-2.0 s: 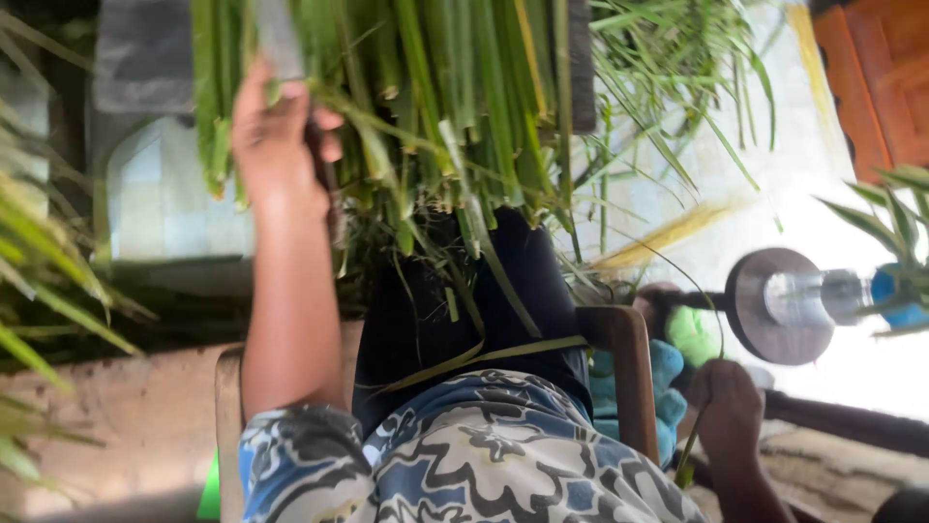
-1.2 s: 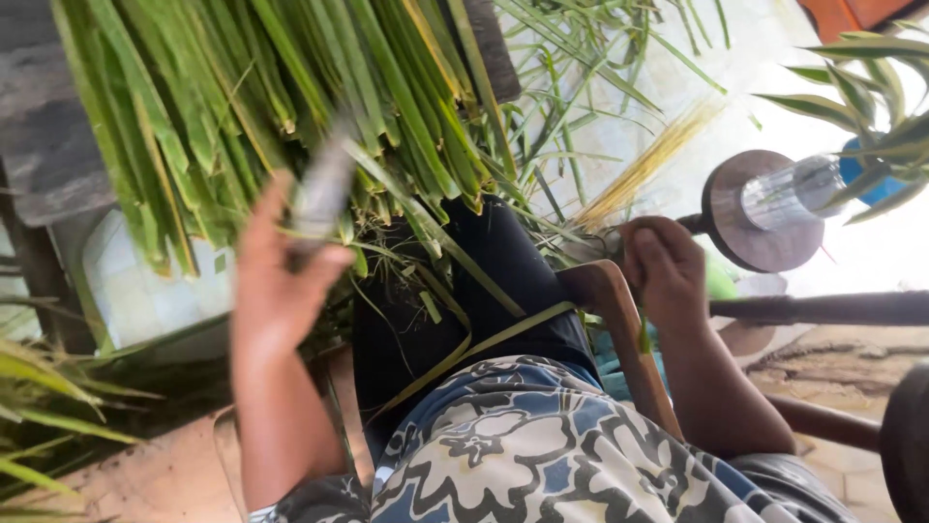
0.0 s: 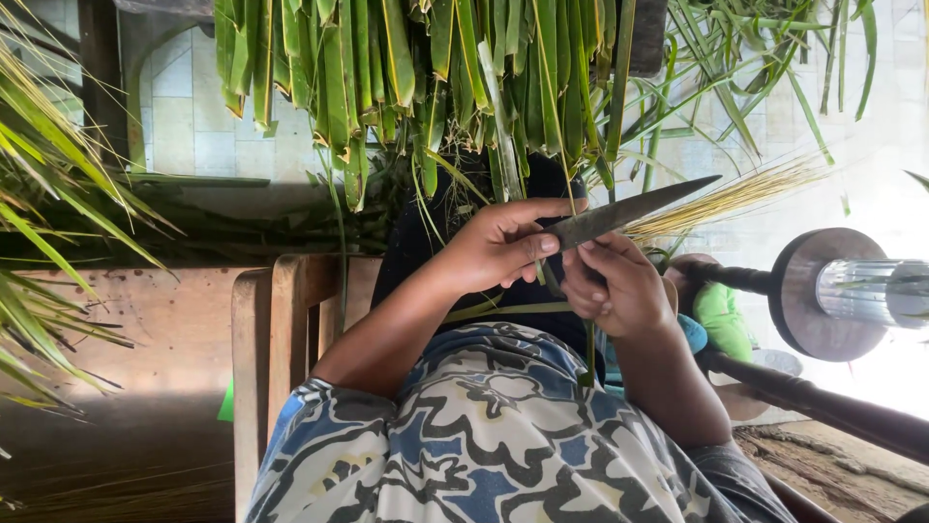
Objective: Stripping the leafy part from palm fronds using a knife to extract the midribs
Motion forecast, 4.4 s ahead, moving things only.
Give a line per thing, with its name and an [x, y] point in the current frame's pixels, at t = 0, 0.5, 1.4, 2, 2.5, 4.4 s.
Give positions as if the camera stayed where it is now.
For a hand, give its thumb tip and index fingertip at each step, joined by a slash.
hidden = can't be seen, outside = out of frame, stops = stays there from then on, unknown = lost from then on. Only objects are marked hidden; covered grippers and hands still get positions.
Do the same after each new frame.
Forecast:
long pointed knife: [584, 228] [560, 156] [517, 107] [481, 70] [481, 63] [360, 2]
thin palm leaflet midrib: [559, 160] [544, 174] [541, 162] [547, 159] [562, 198] hidden
left hand: [556, 239]/[576, 201] [526, 193]/[540, 154] [489, 147]/[497, 100] [465, 115]/[463, 61] [466, 107]/[464, 52] [363, 27]/outside
right hand: [587, 244]/[565, 253] [572, 255]/[552, 268] [616, 297]/[599, 307] [644, 316]/[643, 341] [639, 354]/[646, 383] [719, 453]/[716, 444]

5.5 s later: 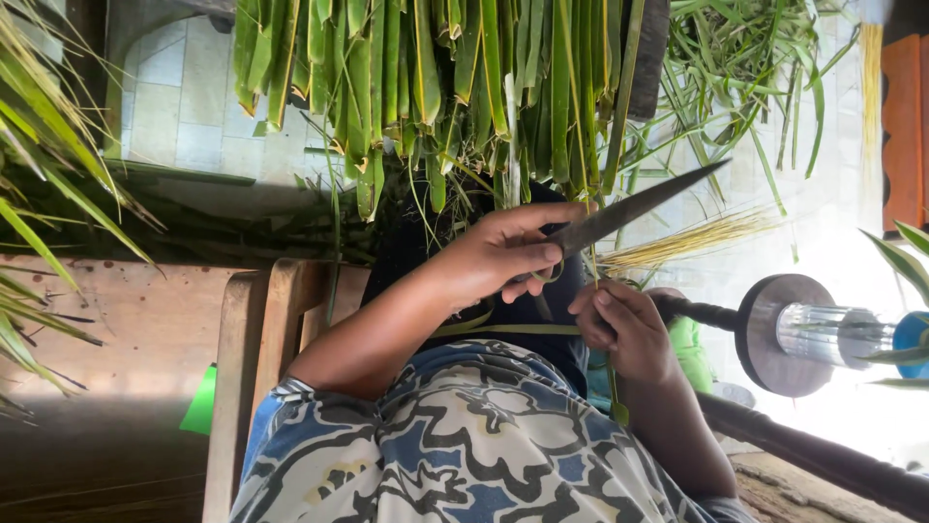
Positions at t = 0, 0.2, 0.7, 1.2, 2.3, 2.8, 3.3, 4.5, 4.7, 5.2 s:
long pointed knife: [588, 231] [567, 204] [548, 165] [514, 102] [440, 46] [398, 25] [410, 44] [491, 72] [479, 69] [433, 34]
thin palm leaflet midrib: [589, 225] [580, 233] [580, 227] [575, 227] hidden hidden [570, 247] [584, 225] [583, 223] [576, 211]
left hand: [553, 253]/[580, 210] [540, 228]/[566, 181] [516, 202]/[539, 138] [491, 152]/[503, 88] [430, 85]/[429, 20] [396, 57]/outside [408, 68]/[416, 32] [471, 115]/[483, 49] [464, 104]/[475, 34] [431, 69]/outside
right hand: [599, 293]/[572, 303] [597, 320]/[571, 331] [620, 356]/[597, 378] [625, 372]/[607, 394] unknown

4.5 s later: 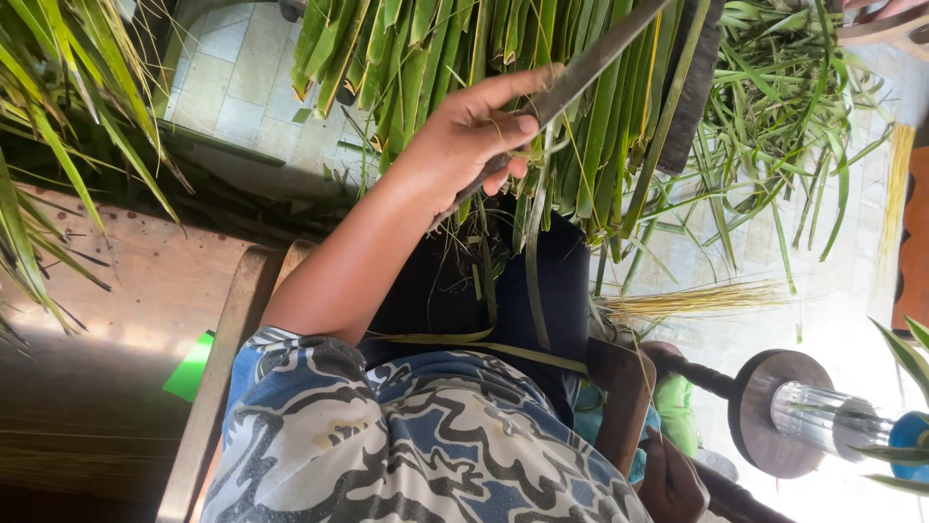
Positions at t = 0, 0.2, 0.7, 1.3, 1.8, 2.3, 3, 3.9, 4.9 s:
long pointed knife: [555, 99] [544, 94] [510, 54] [534, 122] [592, 234] [645, 297] [606, 242] [597, 245] [544, 160]
thin palm leaflet midrib: [607, 261] [606, 260] [601, 247] [629, 307] [648, 271] [625, 253] [580, 212] [577, 230] [573, 258]
left hand: [527, 135]/[551, 76] [523, 123]/[546, 61] [501, 85]/[511, 13] [528, 150]/[538, 122] [551, 266]/[577, 237] [612, 313]/[649, 271] [576, 260]/[600, 228] [566, 262]/[588, 236] [525, 185]/[543, 160]
right hand: [658, 443]/[653, 427] [661, 445]/[654, 431] [676, 463]/[666, 447] [772, 399]/[752, 416] [756, 330]/[733, 319] [630, 294]/[622, 300] [603, 303]/[598, 296] [595, 334]/[588, 324] [624, 388]/[620, 381]

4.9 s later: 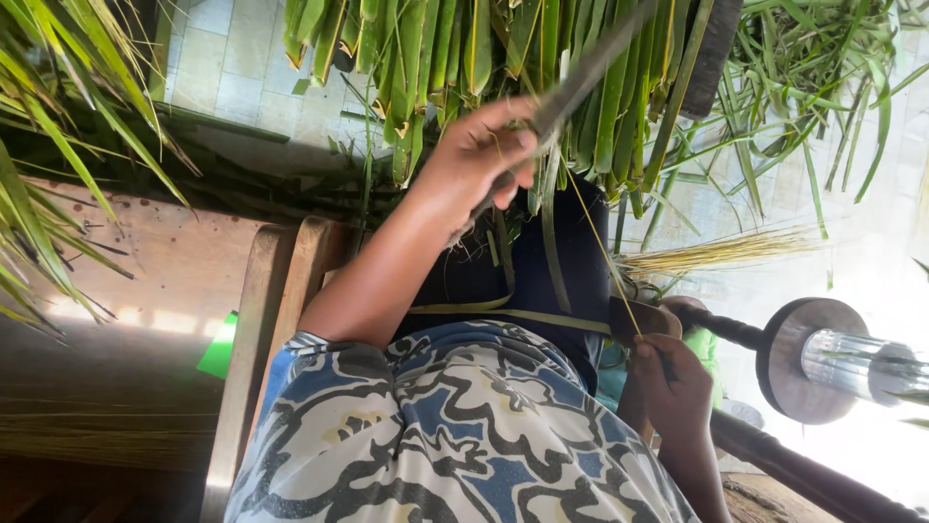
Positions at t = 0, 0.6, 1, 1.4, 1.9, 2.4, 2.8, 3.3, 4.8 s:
long pointed knife: [552, 113] [494, 107] [497, 121] [645, 252] [618, 185] [613, 192] [613, 229] [609, 219] [519, 95]
thin palm leaflet midrib: [588, 218] [762, 360] [681, 253] [595, 139] [622, 180] [602, 166] [606, 178] [598, 177] [564, 209]
left hand: [531, 143]/[550, 113] [490, 125]/[498, 114] [489, 161]/[508, 130] [608, 273]/[640, 219] [597, 214]/[615, 164] [592, 220]/[607, 174] [591, 247]/[616, 209] [583, 243]/[602, 201] [512, 126]/[513, 140]
right hand: [644, 350]/[641, 342] [910, 402]/[912, 358] unknown

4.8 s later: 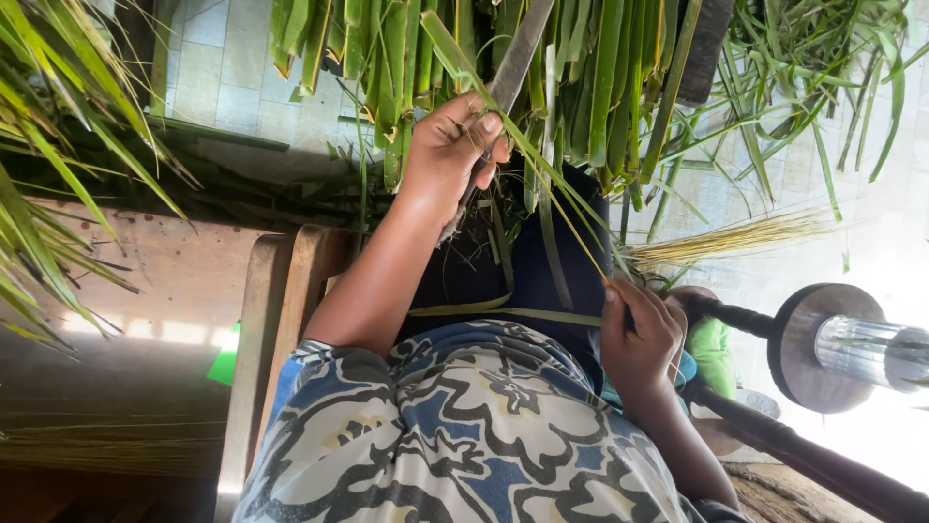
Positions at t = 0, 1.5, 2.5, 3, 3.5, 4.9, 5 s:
long pointed knife: [504, 90] [481, 69] [592, 225] [589, 214] [585, 216] [557, 155] [561, 158]
thin palm leaflet midrib: [557, 203] [568, 195] [580, 170] [582, 172] [580, 168] [570, 173] [573, 173]
left hand: [498, 121]/[500, 136] [482, 103]/[459, 43] [569, 246]/[596, 200] [565, 241]/[590, 197] [565, 239]/[588, 194] [538, 189]/[554, 137] [544, 193]/[557, 142]
right hand: [615, 289]/[609, 281] [602, 280]/[591, 268] [611, 230]/[599, 220] [608, 238]/[594, 230] [608, 242]/[594, 232] [613, 279]/[608, 266] [614, 275]/[612, 260]

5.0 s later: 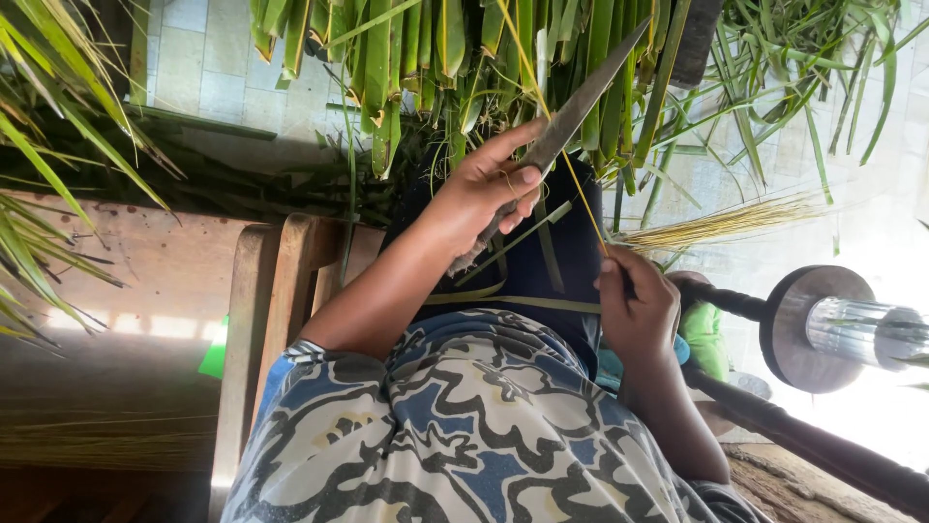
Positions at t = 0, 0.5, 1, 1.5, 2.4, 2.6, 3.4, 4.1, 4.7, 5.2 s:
long pointed knife: [552, 141] [588, 199] [554, 155] [559, 161] [521, 118] [555, 170] [559, 162] [587, 217] [547, 156] [548, 158]
thin palm leaflet midrib: [565, 157] [567, 152] [564, 171] [567, 181] [556, 180] [577, 177] [570, 176] stops
left hand: [535, 178]/[547, 125] [565, 227]/[586, 180] [535, 185]/[551, 142] [537, 190]/[551, 147] [514, 150]/[522, 110] [534, 191]/[544, 141] [542, 191]/[556, 147] [566, 239]/[591, 195] [527, 190]/[542, 145] [525, 185]/[538, 145]
right hand: [607, 260]/[605, 245] [598, 216]/[589, 207] [594, 227]/[589, 209] [594, 228]/[580, 210] [582, 233]/[566, 223] [594, 216]/[583, 203] [590, 220]/[587, 201] [587, 227]/[574, 211] stops

